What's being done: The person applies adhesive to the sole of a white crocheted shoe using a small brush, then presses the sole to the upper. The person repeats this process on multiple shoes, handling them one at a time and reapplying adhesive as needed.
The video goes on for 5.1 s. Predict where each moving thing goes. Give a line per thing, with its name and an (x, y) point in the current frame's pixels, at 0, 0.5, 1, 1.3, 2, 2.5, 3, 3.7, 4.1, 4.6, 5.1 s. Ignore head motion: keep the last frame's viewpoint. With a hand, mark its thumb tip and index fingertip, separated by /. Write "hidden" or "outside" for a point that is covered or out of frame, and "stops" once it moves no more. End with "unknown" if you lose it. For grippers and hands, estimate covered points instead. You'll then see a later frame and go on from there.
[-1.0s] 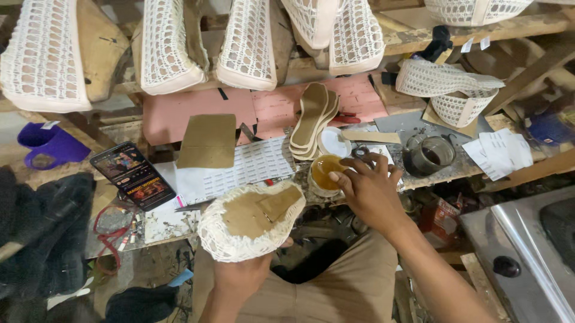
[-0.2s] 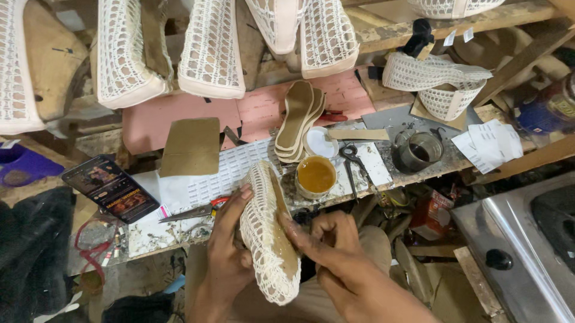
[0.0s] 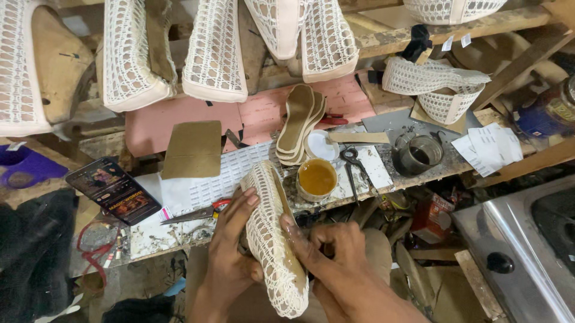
white crocheted shoe on a last: (274, 239) (274, 242) (276, 247) (277, 249) (275, 249) (283, 247) (287, 239) (261, 250) (261, 254) (260, 256) (256, 250)
left hand: (263, 270)/(248, 200) (265, 271)/(249, 202) (264, 264)/(254, 206) (273, 259)/(259, 206) (286, 252)/(268, 223) (282, 261)/(281, 224) (295, 282)/(274, 202) (243, 254)/(258, 196) (239, 256)/(264, 206) (239, 236)/(262, 213) (225, 224)/(264, 224)
right hand: (319, 282)/(290, 236) (320, 287)/(285, 263) (329, 265)/(293, 265) (325, 268)/(282, 275) (314, 266)/(287, 281) (315, 247)/(286, 258) (311, 214)/(292, 215) (329, 202)/(284, 186) (320, 222)/(273, 217) (300, 238)/(257, 243) (285, 270)/(247, 261)

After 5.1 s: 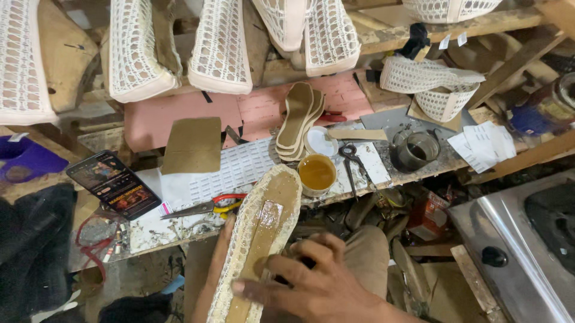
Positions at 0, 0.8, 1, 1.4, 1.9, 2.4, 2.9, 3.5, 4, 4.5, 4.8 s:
white crocheted shoe on a last: (255, 246) (253, 236) (238, 226) (223, 215) (77, 30) (53, 44) (41, 48) (41, 48) hidden hidden hidden
left hand: (224, 220)/(263, 221) (207, 228)/(250, 213) (190, 241)/(216, 206) (196, 241)/(182, 196) (62, 111)/(59, 68) (84, 121)/(40, 89) (227, 174)/(215, 157) (264, 199)/(259, 178) (274, 205)/(266, 181) (274, 202)/(266, 181) (269, 199)/(266, 176)
right hand: (286, 263)/(248, 255) (331, 240)/(348, 193) (344, 282)/(346, 209) (286, 293)/(355, 201) (101, 117)/(232, 43) (207, 210)/(223, 143) (288, 235)/(290, 216) (280, 234)/(286, 199) (262, 192)/(275, 159) (250, 199)/(271, 152) (242, 193)/(261, 144)

